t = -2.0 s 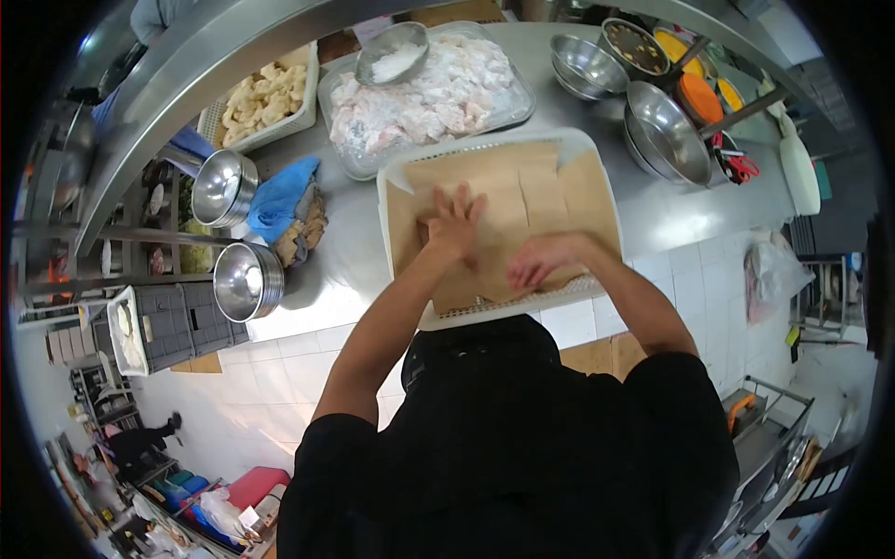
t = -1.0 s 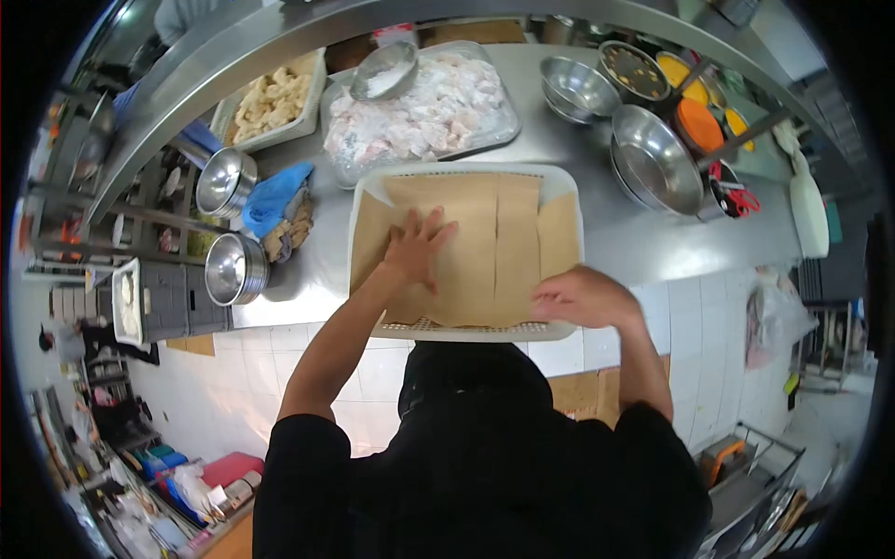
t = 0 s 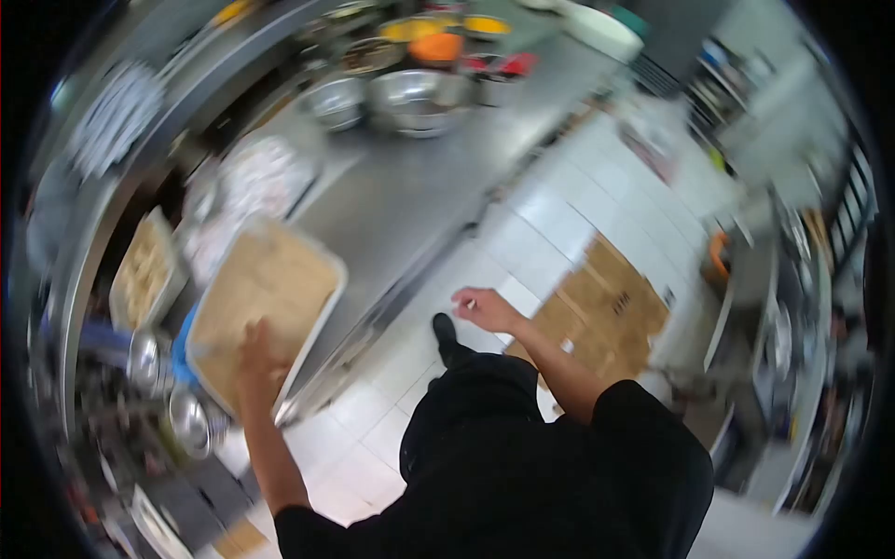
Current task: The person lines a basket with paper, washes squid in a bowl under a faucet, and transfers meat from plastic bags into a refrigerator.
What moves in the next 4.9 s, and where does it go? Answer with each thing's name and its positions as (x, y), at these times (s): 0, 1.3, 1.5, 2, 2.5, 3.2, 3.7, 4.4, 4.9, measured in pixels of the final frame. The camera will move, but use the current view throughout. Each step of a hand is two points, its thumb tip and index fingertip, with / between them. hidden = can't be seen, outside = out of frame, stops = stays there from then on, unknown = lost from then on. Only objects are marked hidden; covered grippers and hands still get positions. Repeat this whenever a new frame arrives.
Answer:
chrome faucet handle: hidden hidden hidden hidden (819, 297) (804, 319) (799, 327) stops
left hand: (283, 368)/(282, 357) (511, 372)/(509, 374) (546, 316)/(542, 318) (662, 205)/(658, 207) (716, 219)/(713, 221) (787, 238)/(792, 242) (793, 238)/(797, 243) (785, 258)/(789, 263) (784, 257)/(786, 262)
right hand: (458, 313)/(458, 301) (644, 392)/(639, 396) (677, 343)/(673, 344) (757, 307)/(755, 307) (778, 285)/(776, 285) (803, 310)/(806, 321) (767, 313)/(772, 320) (772, 317)/(773, 321) (763, 310)/(763, 310)

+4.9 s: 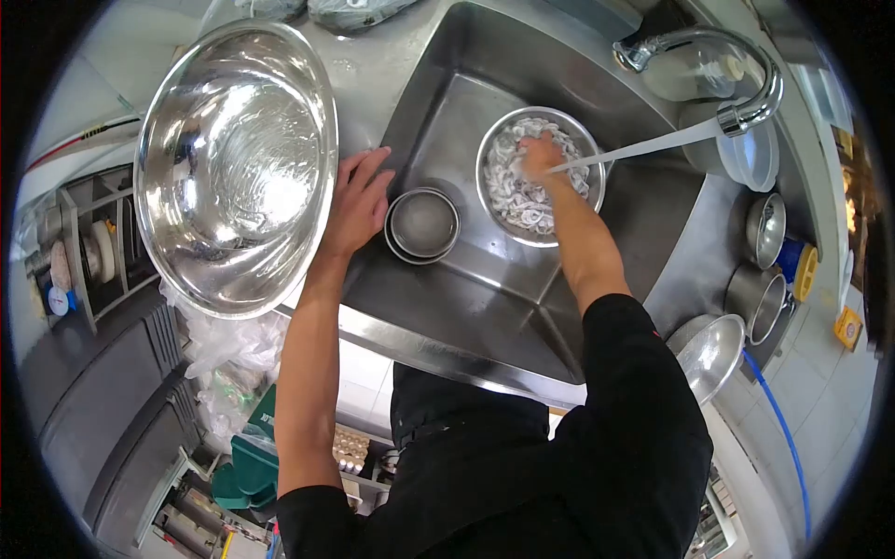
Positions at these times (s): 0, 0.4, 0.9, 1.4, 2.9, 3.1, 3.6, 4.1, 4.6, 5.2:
right hand: (530, 162)/(523, 146) (563, 180)/(570, 151) (563, 172)/(571, 158) (528, 181)/(524, 162) (560, 173)/(577, 156) (551, 161)/(564, 154) (522, 167)/(516, 142) (544, 182)/(549, 148) (505, 188)/(505, 151) (536, 193)/(532, 166)

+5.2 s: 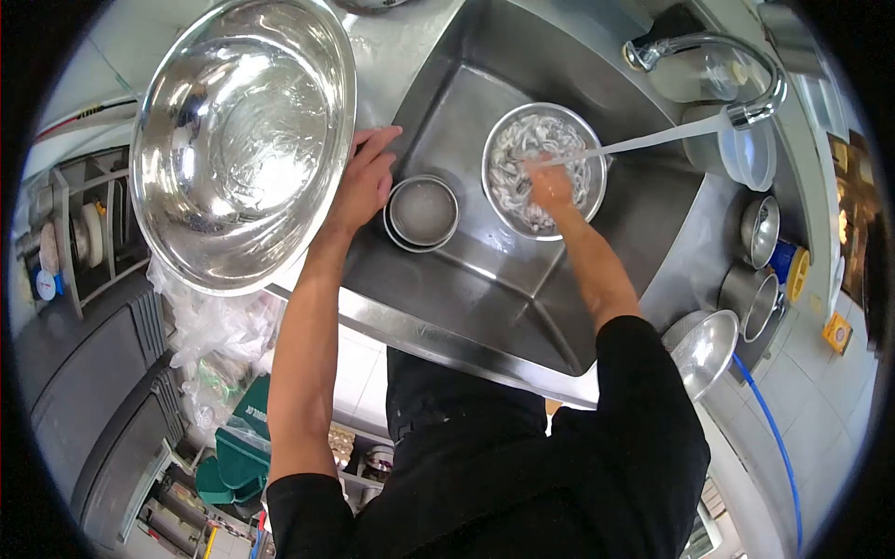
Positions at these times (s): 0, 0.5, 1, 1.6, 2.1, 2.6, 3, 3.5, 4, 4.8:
large shiny steel basin: (243, 144) (243, 144) (219, 129) (202, 339) (221, 403) (290, 224) hidden hidden hidden hidden
left hand: (385, 170)/(395, 161) (395, 230)/(403, 211) (198, 237)/(198, 228) (213, 418)/(197, 411) (227, 437)/(222, 431) (255, 235)/(256, 229) (314, 208)/(320, 200) (301, 297)/(309, 296) (257, 233)/(246, 216) (230, 103)/(197, 98)
right hand: (536, 185)/(534, 158) (552, 179)/(556, 183) (628, 324)/(631, 312) (559, 294)/(559, 276) (524, 281)/(524, 272) (512, 332)/(514, 323) (521, 361)/(525, 351) (645, 103)/(652, 80) (652, 110)/(654, 95) (579, 269)/(576, 265)

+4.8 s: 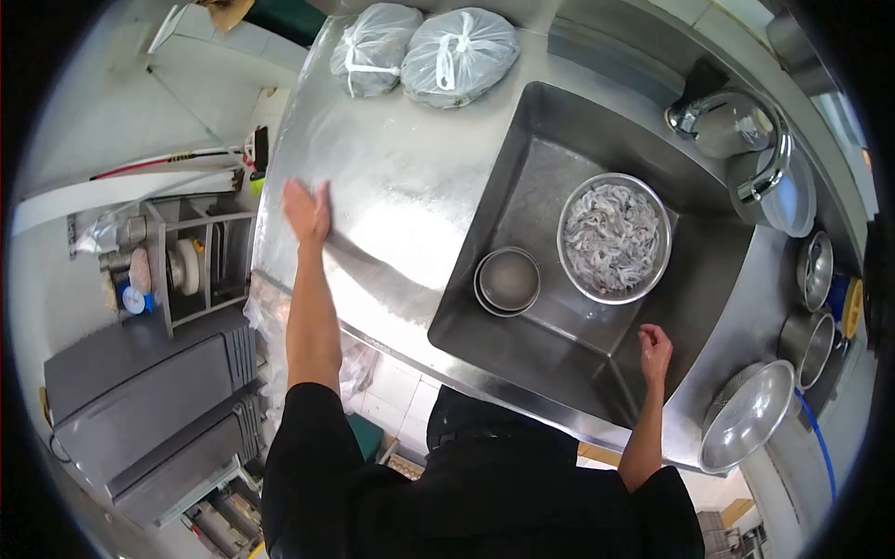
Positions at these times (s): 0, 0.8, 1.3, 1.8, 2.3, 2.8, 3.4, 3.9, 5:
steel colander of squid: (614, 238) (609, 238) (617, 280) (487, 263) (338, 241) (334, 257) stops
medium steel bowl: hidden hidden hidden (593, 286) (593, 286) (610, 239) (624, 302) (619, 284) (501, 238)
larger knotted plastic bag: (459, 57) (459, 57) (459, 57) (459, 57) (459, 57) (459, 57) (482, 108) (369, 154) (282, 187)
left hand: (333, 186)/(301, 178) (554, 232)/(554, 226) (563, 240)/(551, 243) (378, 249)/(361, 268) (273, 274)/(275, 292) (423, 98)/(416, 88) (480, 94)/(468, 78) (337, 132)/(342, 116) (354, 48)/(341, 44)
right hand: (644, 330)/(642, 327) (660, 256)/(664, 251) (679, 311)/(677, 304) (578, 289)/(574, 274) (480, 255)/(478, 246) (609, 272)/(612, 272) (636, 323)/(635, 324) (647, 320)/(642, 316) (560, 309)/(557, 306)

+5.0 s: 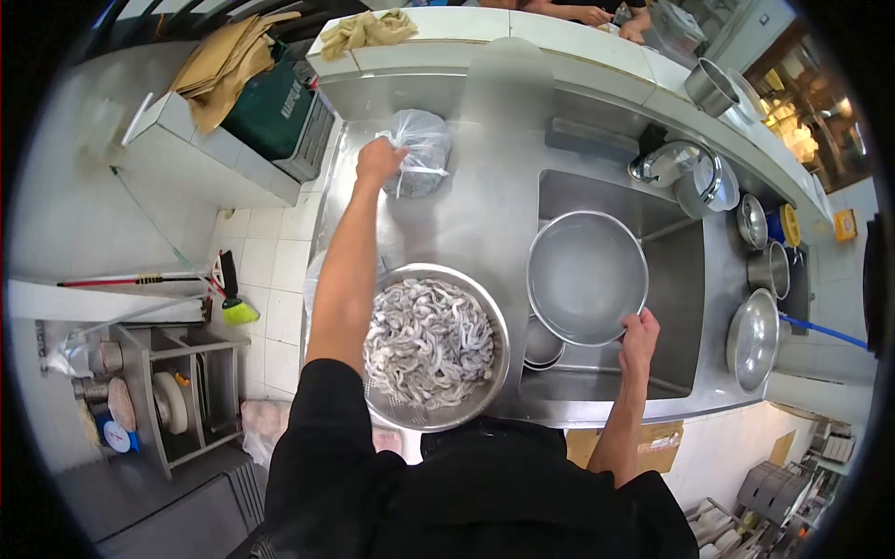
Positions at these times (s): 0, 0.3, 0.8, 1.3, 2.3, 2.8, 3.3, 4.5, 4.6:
steel colander of squid: (427, 345) (427, 345) (427, 345) (427, 345) (427, 345) (427, 345) (427, 345) (496, 163) (468, 153)
medium steel bowl: (587, 278) (562, 241) (388, 180) (332, 179) (465, 168) (506, 148) (444, 153) (398, 159) (392, 186)
smaller knotted plastic bag: (417, 152) (416, 155) (236, 260) (268, 460) (327, 449) (338, 458) (305, 436) (463, 314) (463, 314)
left hand: (404, 150)/(383, 147) (397, 140)/(386, 131) (196, 266)/(192, 269) (235, 473)/(238, 478) (303, 469)/(304, 470) (312, 474)/(314, 476) (282, 463)/(283, 465) (413, 177)/(416, 195) (401, 194)/(407, 206)
right hand: (626, 316)/(624, 315) (611, 280)/(607, 275) (428, 205)/(425, 202) (326, 220)/(326, 218) (474, 208)/(459, 203) (506, 189)/(496, 180) (459, 261)/(463, 260) (561, 211)/(558, 208) (534, 194)/(528, 192)

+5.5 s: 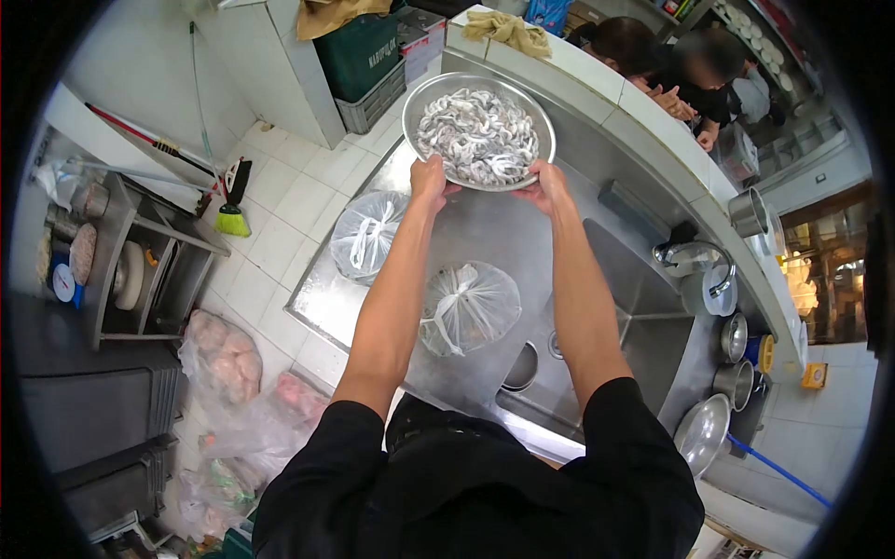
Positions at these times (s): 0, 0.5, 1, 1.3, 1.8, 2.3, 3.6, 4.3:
larger knotted plastic bag: (371, 236) (371, 236) (405, 253) (456, 273) (597, 202) (567, 179) stops
smaller knotted plastic bag: (468, 307) (470, 308) (549, 200) stops
left hand: (441, 157)/(447, 155) (403, 183)/(386, 178) (400, 278)/(402, 252) (453, 272)/(455, 259) (600, 176)/(604, 165) (538, 288)/(548, 264) (440, 236)/(416, 201) (424, 219)/(396, 185)
right hand: (532, 163)/(521, 163) (461, 343)/(454, 314) (558, 217)/(546, 193) (566, 256)/(586, 245) (605, 364)/(618, 351) (661, 297)/(672, 288) (635, 318)/(640, 312) (640, 325)/(643, 318)

